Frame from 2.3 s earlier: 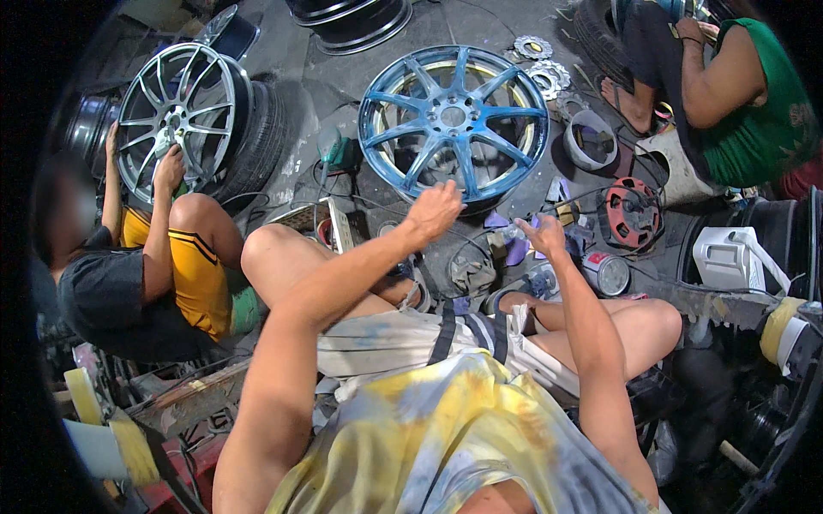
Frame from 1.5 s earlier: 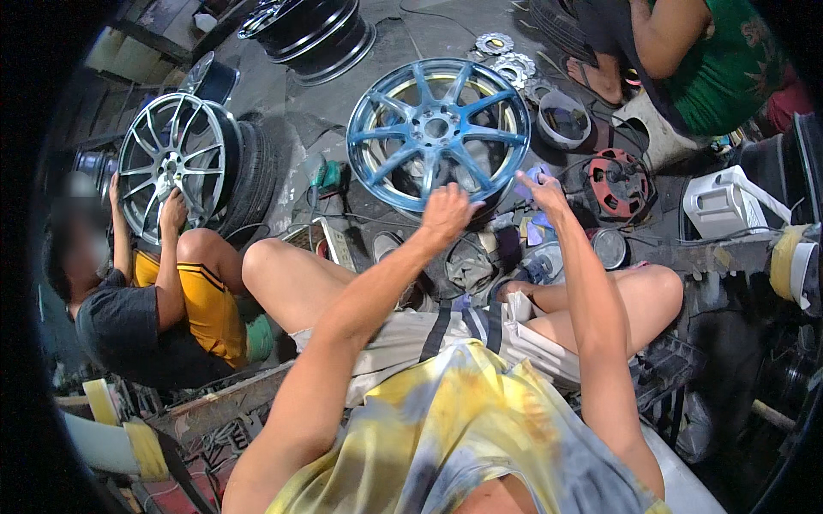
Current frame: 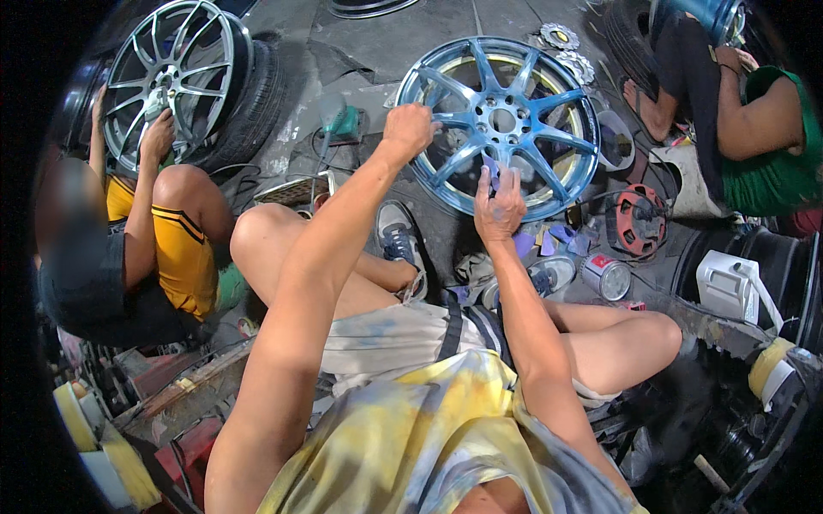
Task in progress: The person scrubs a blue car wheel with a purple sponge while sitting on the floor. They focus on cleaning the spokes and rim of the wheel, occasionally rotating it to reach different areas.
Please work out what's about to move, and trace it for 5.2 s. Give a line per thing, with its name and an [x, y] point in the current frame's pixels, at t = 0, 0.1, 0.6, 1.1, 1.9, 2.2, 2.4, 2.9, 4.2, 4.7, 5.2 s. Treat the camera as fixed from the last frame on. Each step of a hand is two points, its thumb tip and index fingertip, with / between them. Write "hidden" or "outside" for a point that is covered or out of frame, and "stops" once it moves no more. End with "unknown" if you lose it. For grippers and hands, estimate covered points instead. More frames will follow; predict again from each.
purple sponge: [491, 172] [508, 174] [488, 217] [479, 208] [458, 190] [454, 188] [498, 214] [493, 210] [450, 200] [438, 189] [437, 210]
left hand: [440, 125]/[422, 122] [447, 138]/[428, 135] [413, 103]/[397, 110] [412, 105]/[404, 115] [420, 103]/[413, 113] [419, 103]/[410, 113] stops
right hand: [487, 170]/[496, 164] [505, 172]/[509, 162] [487, 230]/[483, 213] [473, 213]/[475, 211] [457, 197]/[460, 197] [451, 191]/[459, 195] [494, 215]/[504, 216] [492, 218]/[496, 214] [451, 200]/[456, 203] [440, 199]/[434, 182] [435, 213]/[439, 211]

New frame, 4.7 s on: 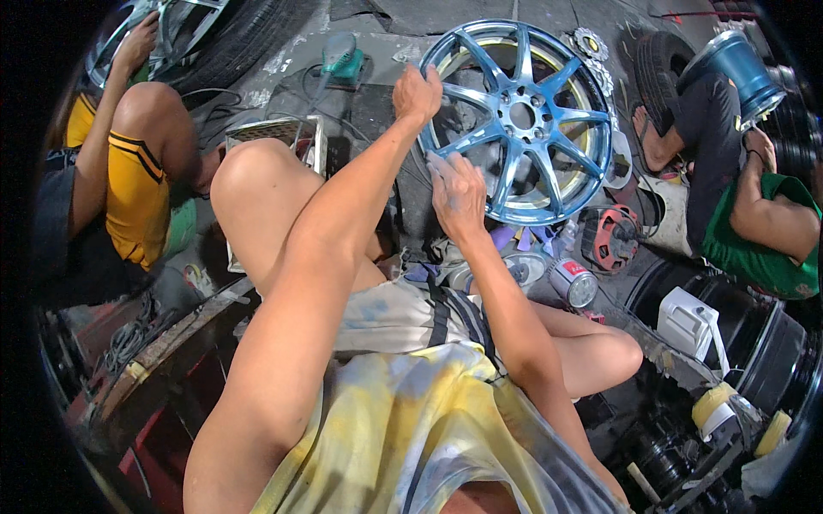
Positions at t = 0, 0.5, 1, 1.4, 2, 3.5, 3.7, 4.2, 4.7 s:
purple sponge: [438, 166] [433, 189] [450, 195] [454, 186] [461, 193] [462, 195] [478, 207] [439, 184] [452, 203]
right hand: [437, 177]/[435, 158] [432, 192]/[434, 190] [451, 194]/[448, 184] [453, 196]/[451, 176] [458, 196]/[458, 189] [459, 195]/[461, 196] [476, 213]/[474, 200] [446, 203]/[441, 176] [464, 217]/[457, 193]

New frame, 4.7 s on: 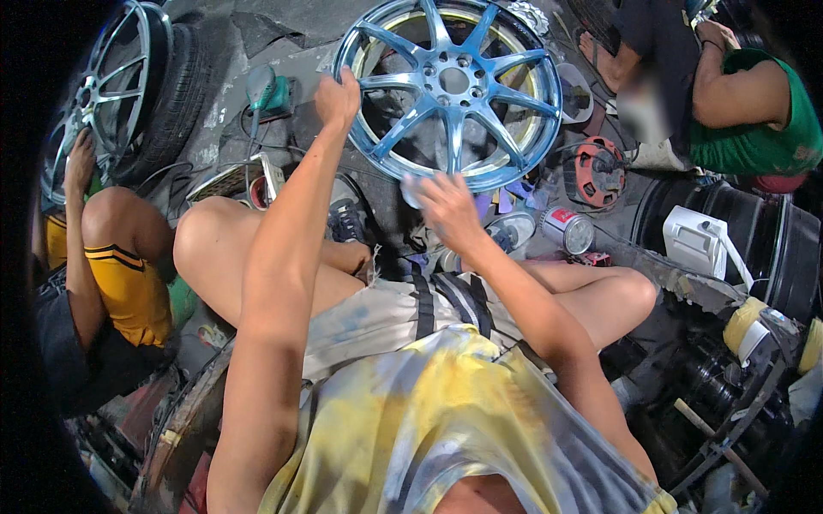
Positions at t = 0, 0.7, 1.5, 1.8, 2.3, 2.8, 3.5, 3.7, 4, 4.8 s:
purple sponge: [411, 190] [452, 195] [462, 198] [460, 196] [445, 188] [443, 192] [421, 172] [419, 179] [416, 165] [390, 166]
right hand: [428, 200]/[413, 179] [460, 206]/[454, 194] [464, 204]/[459, 194] [468, 206]/[458, 193] [443, 190]/[439, 181] [449, 197]/[441, 184] [416, 169]/[417, 167] [417, 175]/[420, 179] [410, 159]/[415, 165] [391, 169]/[388, 160]

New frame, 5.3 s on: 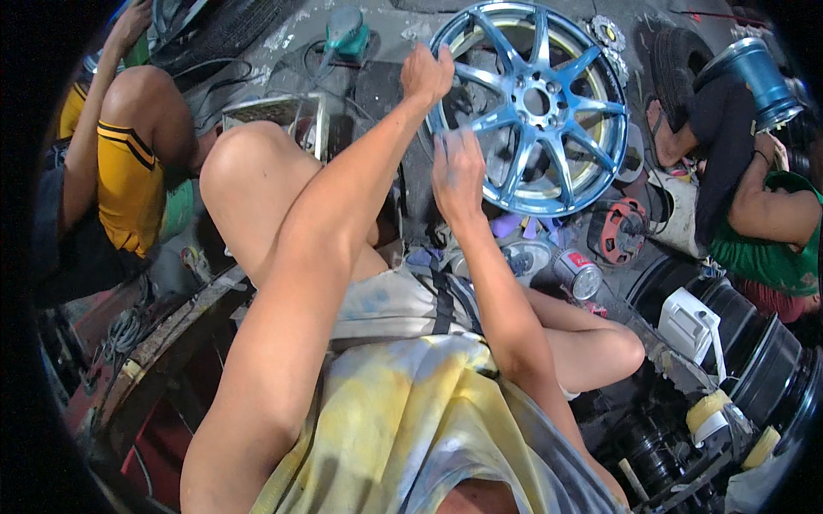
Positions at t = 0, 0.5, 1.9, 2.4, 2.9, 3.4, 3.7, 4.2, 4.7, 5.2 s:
blue car wheel: [535, 103] [533, 103] [578, 144] [578, 144] [535, 104] stops
purple sponge: [442, 140] [472, 184] [528, 217] [459, 222] [541, 227] [553, 231] [564, 237] [536, 220] stops
left hand: [447, 44]/[428, 51] [442, 43]/[424, 52] [393, 295]/[394, 285] [512, 235]/[500, 196] [488, 86]/[459, 63] [497, 102]/[459, 79] [503, 116]/[463, 99] [514, 99]/[467, 101] stops
right hand: [446, 148]/[445, 140] [468, 181]/[470, 181] [521, 219]/[532, 218] [460, 227]/[472, 222] [545, 232]/[558, 217] [552, 231]/[563, 225] [557, 234]/[565, 236] [535, 221]/[539, 212] [537, 222]/[533, 208] [533, 218]/[530, 206]

